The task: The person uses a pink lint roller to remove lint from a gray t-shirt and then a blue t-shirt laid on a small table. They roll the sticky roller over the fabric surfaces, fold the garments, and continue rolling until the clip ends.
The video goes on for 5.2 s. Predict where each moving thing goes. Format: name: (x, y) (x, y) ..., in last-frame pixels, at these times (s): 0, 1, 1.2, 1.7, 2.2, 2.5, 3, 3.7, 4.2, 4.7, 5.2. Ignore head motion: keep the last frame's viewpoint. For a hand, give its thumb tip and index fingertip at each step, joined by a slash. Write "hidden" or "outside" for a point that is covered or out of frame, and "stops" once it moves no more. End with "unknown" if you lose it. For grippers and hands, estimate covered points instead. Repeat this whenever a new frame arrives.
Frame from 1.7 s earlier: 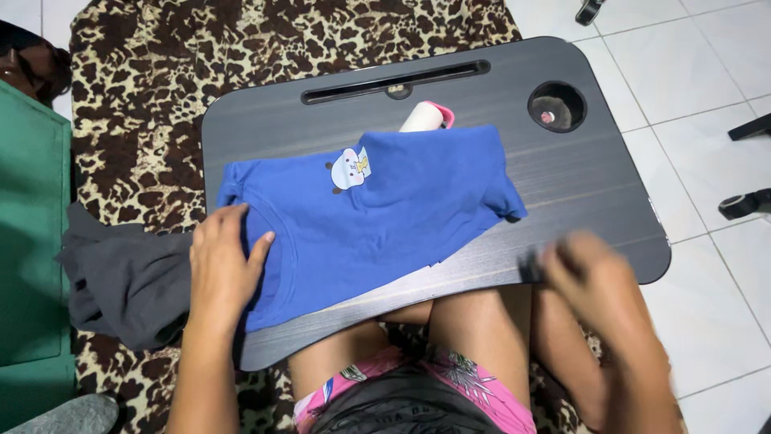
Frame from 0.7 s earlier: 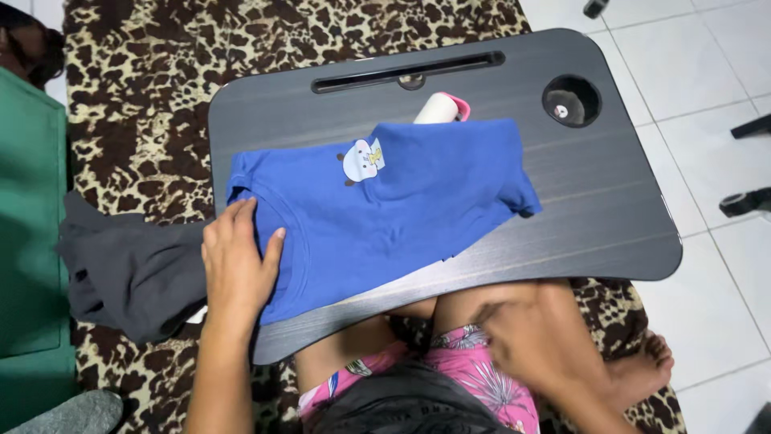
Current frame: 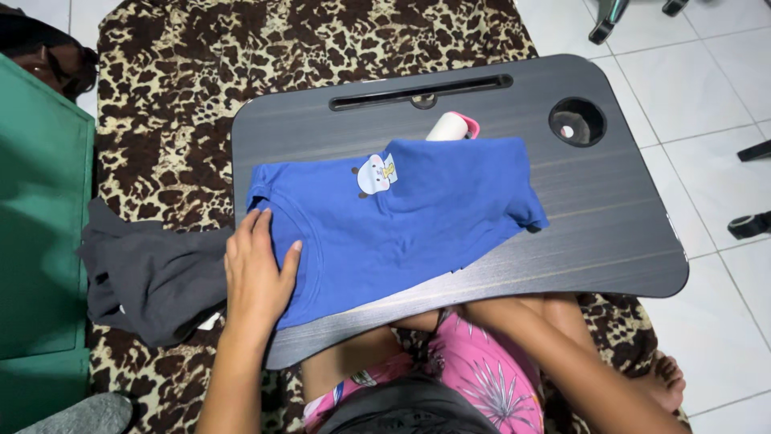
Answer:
blue t-shirt with cartoon print: (390, 221) (390, 221) (390, 221) (390, 221) (390, 221) (390, 221) (390, 221) (390, 221) (413, 170) (448, 118) (437, 223)
pink lint roller: (453, 127) (453, 127) (453, 127) (453, 127) (453, 127) (453, 127) (453, 127) (573, 159) (546, 85) (653, 65) (575, 102)
left hand: (297, 247)/(262, 210) (378, 388)/(383, 378) (406, 391)/(414, 360) (405, 338)/(405, 345) (441, 316)/(447, 303) (437, 361)/(441, 346) (421, 275)/(418, 245) (326, 272)/(275, 241) (266, 136)/(251, 150) (275, 164)/(263, 147) (304, 175)/(277, 143)
right hand: (452, 311)/(440, 286) (487, 356)/(472, 347) (450, 397)/(449, 393) (430, 373)/(436, 363) (436, 337)/(433, 332) (511, 264)/(519, 243) (497, 194)/(504, 165) (538, 216)/(549, 210) (523, 153)/(537, 145) (614, 154)/(632, 145) (571, 152)/(588, 138)

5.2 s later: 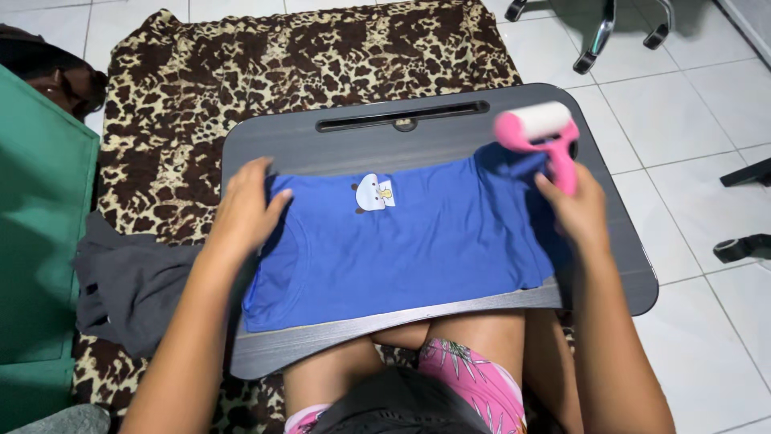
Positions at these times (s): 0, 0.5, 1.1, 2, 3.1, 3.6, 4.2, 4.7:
blue t-shirt with cartoon print: (404, 241) (392, 232) (391, 212) (391, 212) (394, 223) (401, 227) (409, 184) (405, 195)
pink lint roller: (542, 136) (502, 127) (564, 147) (263, 256) (476, 228) (523, 120) (559, 61) (583, 183)
left hand: (289, 196)/(266, 166) (252, 184)/(241, 178) (301, 235)/(271, 196) (232, 299)/(219, 309) (225, 312)/(210, 317) (265, 189)/(246, 152) (256, 153)/(234, 131) (274, 293)/(266, 262)
right hand: (541, 182)/(557, 169) (522, 166)/(529, 154) (568, 190)/(578, 182) (295, 265)/(322, 251) (520, 238)/(519, 231) (536, 151)/(538, 130) (568, 102)/(573, 90) (590, 211)/(606, 199)

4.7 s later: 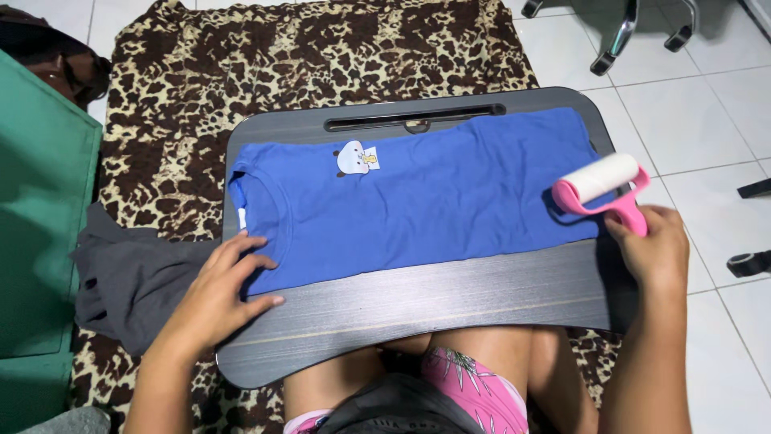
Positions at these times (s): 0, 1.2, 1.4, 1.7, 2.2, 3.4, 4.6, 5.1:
blue t-shirt with cartoon print: (416, 199) (412, 171) (417, 171) (407, 182) (391, 127) (407, 200) (408, 205) (415, 209)
pink lint roller: (604, 192) (476, 143) (402, 135) (433, 110) (565, 30) (609, 212) (643, 164) (646, 231)
left hand: (277, 298)/(270, 266) (370, 203)/(348, 193) (383, 189)/(372, 179) (365, 180)/(363, 172) (214, 45)/(214, 46) (299, 376)/(315, 344) (290, 299)/(273, 277) (304, 387)/(310, 356)
right hand: (608, 220)/(625, 208) (463, 187)/(476, 167) (399, 188)/(418, 163) (443, 155)/(451, 134) (552, 70)/(563, 63) (609, 249)/(626, 233) (633, 198)/(641, 204) (634, 264)/(649, 264)

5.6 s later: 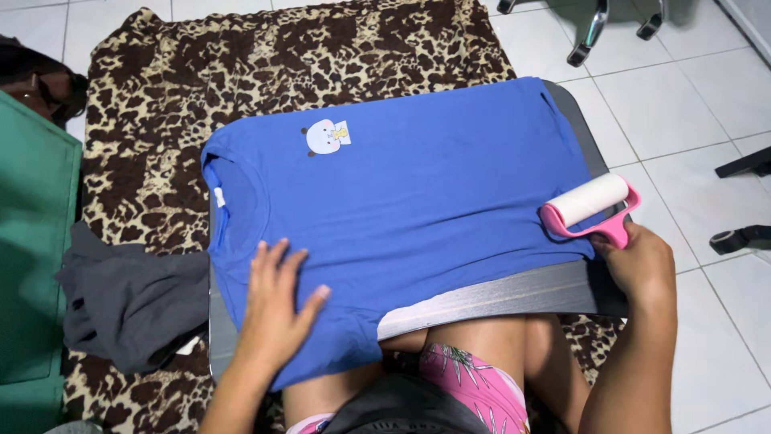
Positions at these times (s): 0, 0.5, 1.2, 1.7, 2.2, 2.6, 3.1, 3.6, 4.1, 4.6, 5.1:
blue t-shirt with cartoon print: (398, 205) (403, 199) (407, 202) (395, 215) (387, 216) (373, 220) (373, 220) (373, 220) (392, 212) (395, 197) (384, 197)
pink lint roller: (592, 211) (633, 218) (636, 144) (538, 103) (548, 101) (552, 84) (300, 278) (525, 178) (525, 79) (521, 67) (580, 169)
left hand: (326, 291)/(303, 251) (366, 351)/(365, 313) (364, 313)/(350, 308) (252, 267)/(225, 255) (231, 250)/(212, 253) (222, 262)/(188, 241) (266, 334)/(227, 311) (283, 262)/(250, 227) (252, 141)/(202, 125) (228, 120)/(218, 123) (288, 265)/(260, 221)
right hand: (600, 241)/(617, 234) (629, 255)/(641, 250) (622, 175)/(638, 166) (539, 132)/(558, 124) (550, 129)/(565, 126) (533, 123)/(553, 120) (330, 292)/(335, 269) (523, 209)/(537, 207) (524, 101)/(543, 94) (538, 91)/(544, 83) (588, 191)/(602, 189)

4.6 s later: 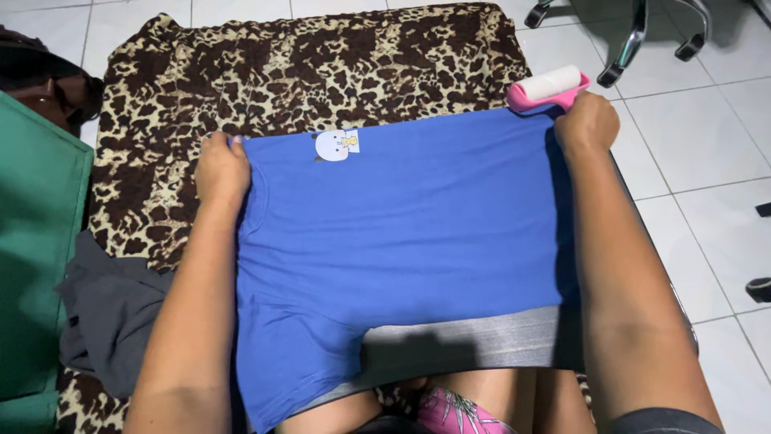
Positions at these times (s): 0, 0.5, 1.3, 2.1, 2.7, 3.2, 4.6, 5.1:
blue t-shirt with cartoon print: (407, 229) (396, 239) (396, 239) (396, 239) (396, 239) (396, 239) (383, 252) (382, 259)
pink lint roller: (549, 92) (610, 210) (373, 310) (285, 369) (410, 417) (260, 394) (240, 380) (270, 372)
left hand: (237, 138)/(226, 140) (290, 305)/(262, 256) (227, 363)/(224, 354) (230, 284)/(223, 275) (237, 346)/(209, 335) (268, 433)/outside outside outside/(260, 429)
right hand: (566, 118)/(573, 110) (618, 235)/(633, 232) (406, 350)/(415, 310) (312, 392)/(312, 345) outside/(443, 390) (295, 397)/(267, 388) (271, 384)/(252, 375) (304, 377)/(283, 366)

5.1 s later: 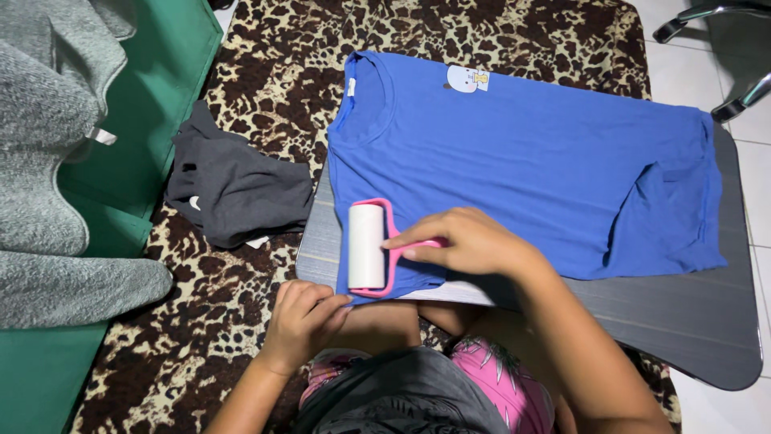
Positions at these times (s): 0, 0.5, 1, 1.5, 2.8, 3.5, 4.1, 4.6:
pink lint roller: (377, 247) (370, 245) (426, 253) (509, 260) (516, 265) (521, 163) (333, 164) (448, 201)
left hand: (348, 310)/(343, 298) (334, 236)/(325, 232) (324, 233)/(318, 233) (367, 286)/(352, 258) (351, 278)/(345, 274) (392, 280)/(371, 219) (386, 280)/(354, 225) (384, 281)/(352, 226)
right hand: (407, 259)/(387, 247) (404, 258)/(385, 246) (461, 270)/(443, 259) (554, 286)/(532, 262) (551, 282)/(532, 265) (558, 193)/(546, 166) (353, 178)/(344, 163) (479, 219)/(463, 196)

